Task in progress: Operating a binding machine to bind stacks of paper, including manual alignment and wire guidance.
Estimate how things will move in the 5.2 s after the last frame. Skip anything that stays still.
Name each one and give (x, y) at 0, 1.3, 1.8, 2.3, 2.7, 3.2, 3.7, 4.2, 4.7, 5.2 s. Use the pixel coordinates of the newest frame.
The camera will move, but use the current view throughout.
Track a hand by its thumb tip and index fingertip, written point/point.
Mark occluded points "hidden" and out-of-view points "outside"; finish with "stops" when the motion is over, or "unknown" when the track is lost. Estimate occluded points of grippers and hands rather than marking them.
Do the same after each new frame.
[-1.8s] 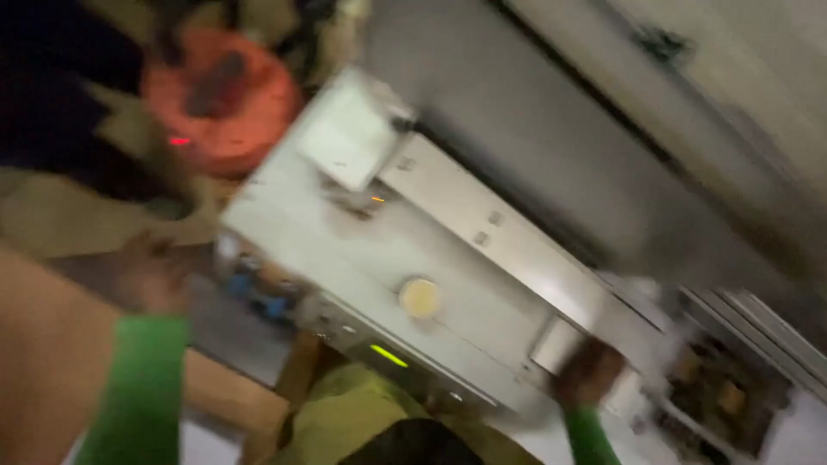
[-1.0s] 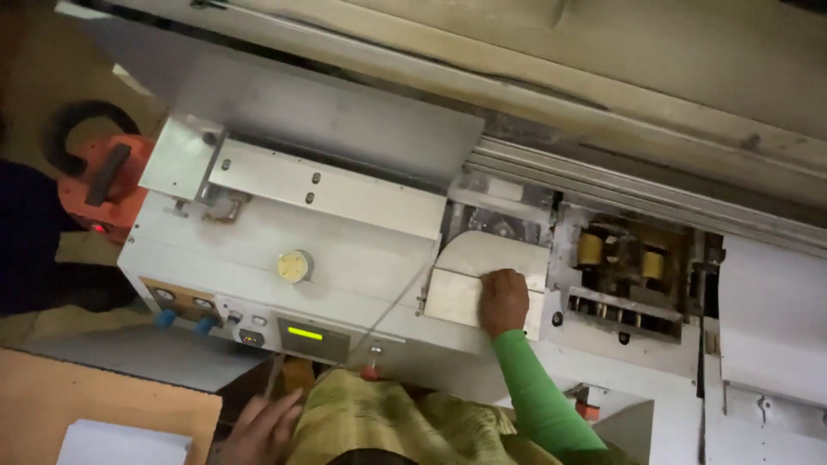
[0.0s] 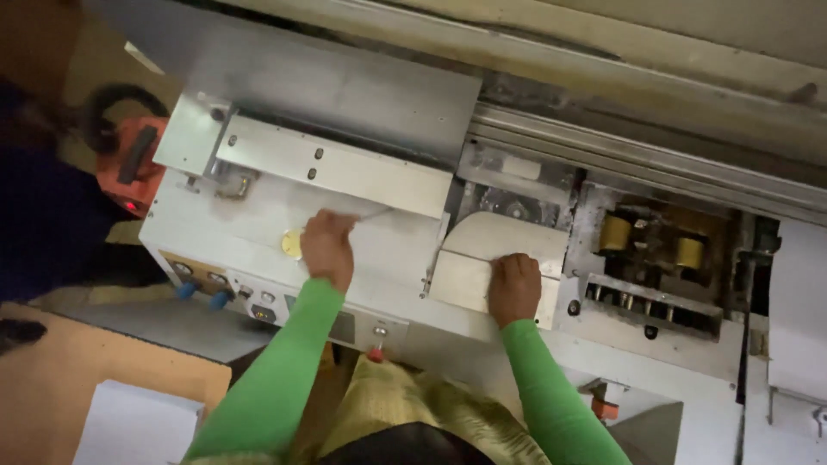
long bent metal wire: (375, 213) (462, 213) hidden hidden hidden hidden (421, 253) (391, 219) (420, 214) (452, 208)
left hand: (345, 229)/(357, 228) (421, 255)/(426, 254) (436, 178)/(451, 190) (489, 174)/(496, 176) (467, 158)/(474, 161) (451, 171)/(450, 175) (377, 293)/(378, 295) (381, 218)/(391, 219) (400, 205)/(385, 195) (414, 234)/(424, 225)

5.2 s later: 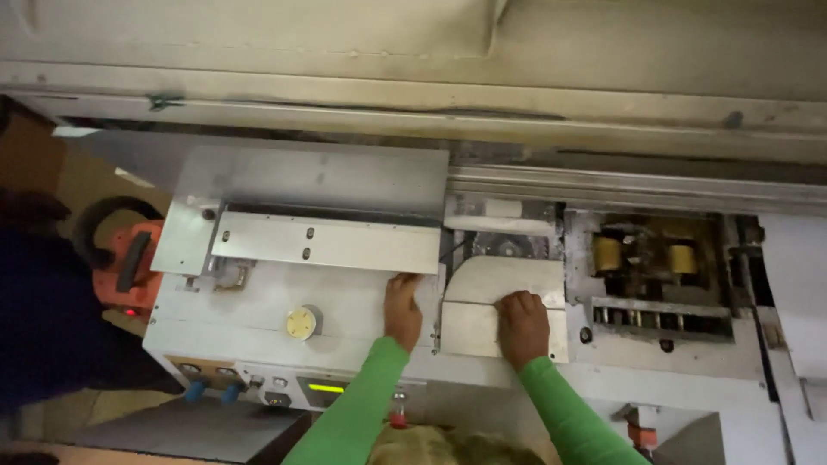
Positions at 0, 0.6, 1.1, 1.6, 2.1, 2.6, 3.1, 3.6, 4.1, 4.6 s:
long bent metal wire: (446, 253) (447, 274) (448, 291) (385, 272) (389, 272) (419, 287) (459, 293) (416, 280) (444, 256) (444, 280)
left hand: (413, 285)/(422, 274) (360, 266)/(359, 266) (424, 329)/(427, 330) (382, 280)/(381, 278) (376, 282)/(382, 285) (395, 310)/(399, 311) (426, 335)/(428, 339) (387, 292)/(388, 293) (399, 290)/(403, 296) (419, 323)/(419, 328)

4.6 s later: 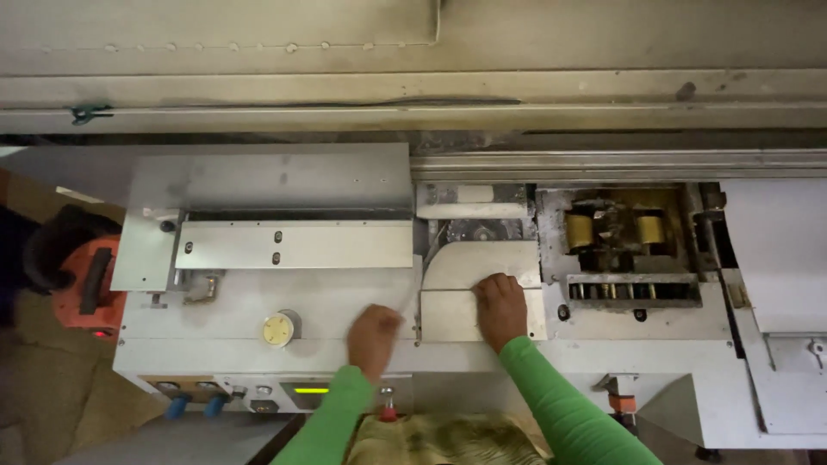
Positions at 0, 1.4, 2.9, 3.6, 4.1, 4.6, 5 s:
long bent metal wire: (421, 274) (398, 283) (418, 229) (434, 334) (483, 355) (436, 351) (427, 319)
left hand: (400, 319)/(401, 325) (381, 296)/(381, 295) (363, 282)/(367, 283) (464, 426)/(452, 423) (461, 445)/(459, 440) (433, 431)/(434, 429) (425, 389)/(425, 390)

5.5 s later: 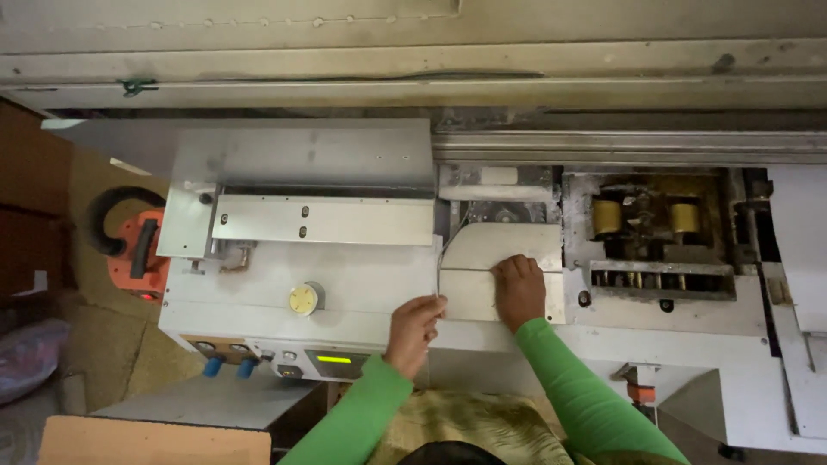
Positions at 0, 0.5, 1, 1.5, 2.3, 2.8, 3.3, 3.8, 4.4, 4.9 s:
long bent metal wire: (442, 256) (413, 248) (414, 265) (433, 253) (467, 262) (432, 274) (440, 221) (440, 228) (428, 247) (425, 248)
left hand: (442, 305)/(445, 305) (387, 279)/(388, 276) (407, 306)/(405, 303) (404, 293)/(408, 289) (480, 328)/(474, 327) (404, 303)/(407, 302) (403, 254)/(404, 250) (389, 242)/(391, 234) (391, 259)/(394, 260) (400, 258)/(401, 261)

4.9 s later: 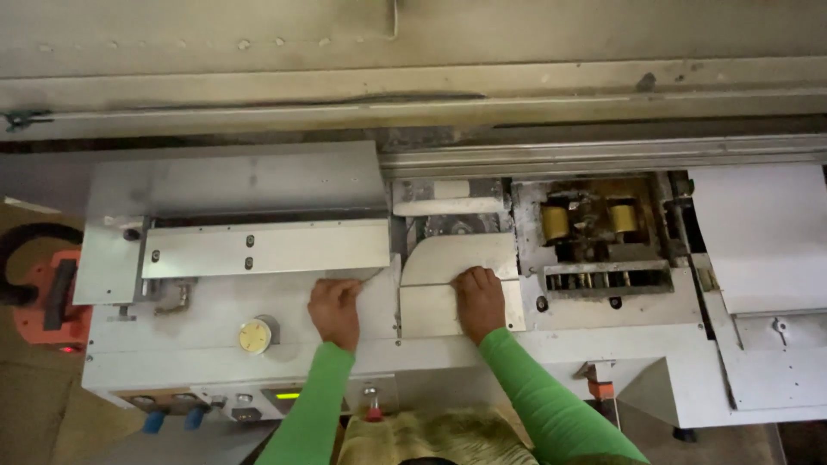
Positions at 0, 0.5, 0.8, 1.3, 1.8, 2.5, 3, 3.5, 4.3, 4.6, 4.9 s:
long bent metal wire: (381, 270) (393, 276) (380, 271) (363, 314) (432, 361) (582, 272) (574, 300) (573, 290) (569, 283) (525, 286) (531, 288)
sliding metal guard plate with rounded corner: (461, 284) (460, 282) (459, 284) (464, 288) (456, 270) (458, 264) (471, 284) stops
left hand: (356, 283)/(357, 286) (369, 289)/(368, 289) (353, 293)/(350, 292) (306, 396)/(307, 388) (398, 407)/(395, 404) (463, 279)/(458, 258) (470, 299)/(468, 284) stops
right hand: (452, 282)/(457, 284) (454, 282)/(459, 285) (455, 282)/(458, 285) (462, 286)/(460, 288) (462, 349)/(441, 335) (606, 327)/(587, 320) (594, 320)/(585, 305) (592, 309)/(570, 279) (566, 288)/(556, 279) (535, 306)/(524, 290) (536, 308)/(532, 281)

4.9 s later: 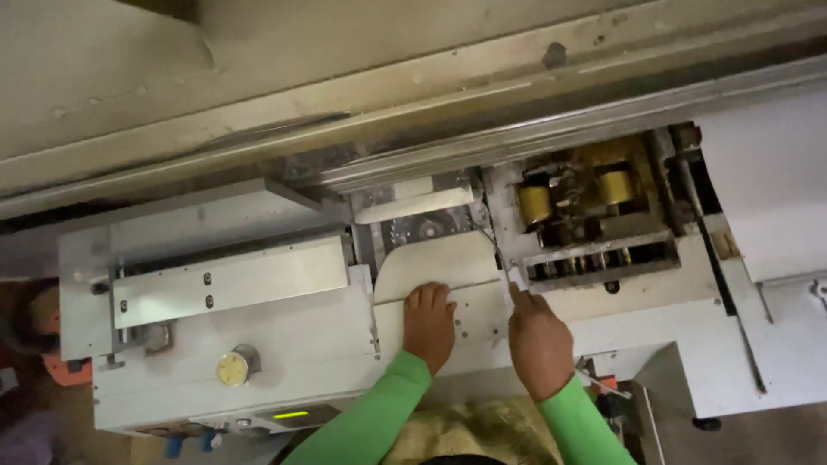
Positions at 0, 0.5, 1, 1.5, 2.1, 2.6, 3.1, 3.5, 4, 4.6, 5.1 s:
long bent metal wire: (510, 287) (501, 273) (522, 270) (531, 251) (520, 249) (525, 238) (559, 231) (517, 227) (545, 259) (508, 227) (504, 217)
right hand: (518, 309)/(512, 278) (495, 288)/(490, 273) (512, 266)/(497, 256) (527, 263)/(519, 270) (503, 249)/(496, 241) (544, 248)/(541, 269) (536, 237)/(536, 258) (524, 233)/(523, 245) (518, 243)/(517, 248) (512, 223)/(513, 234) (516, 189)/(508, 210)

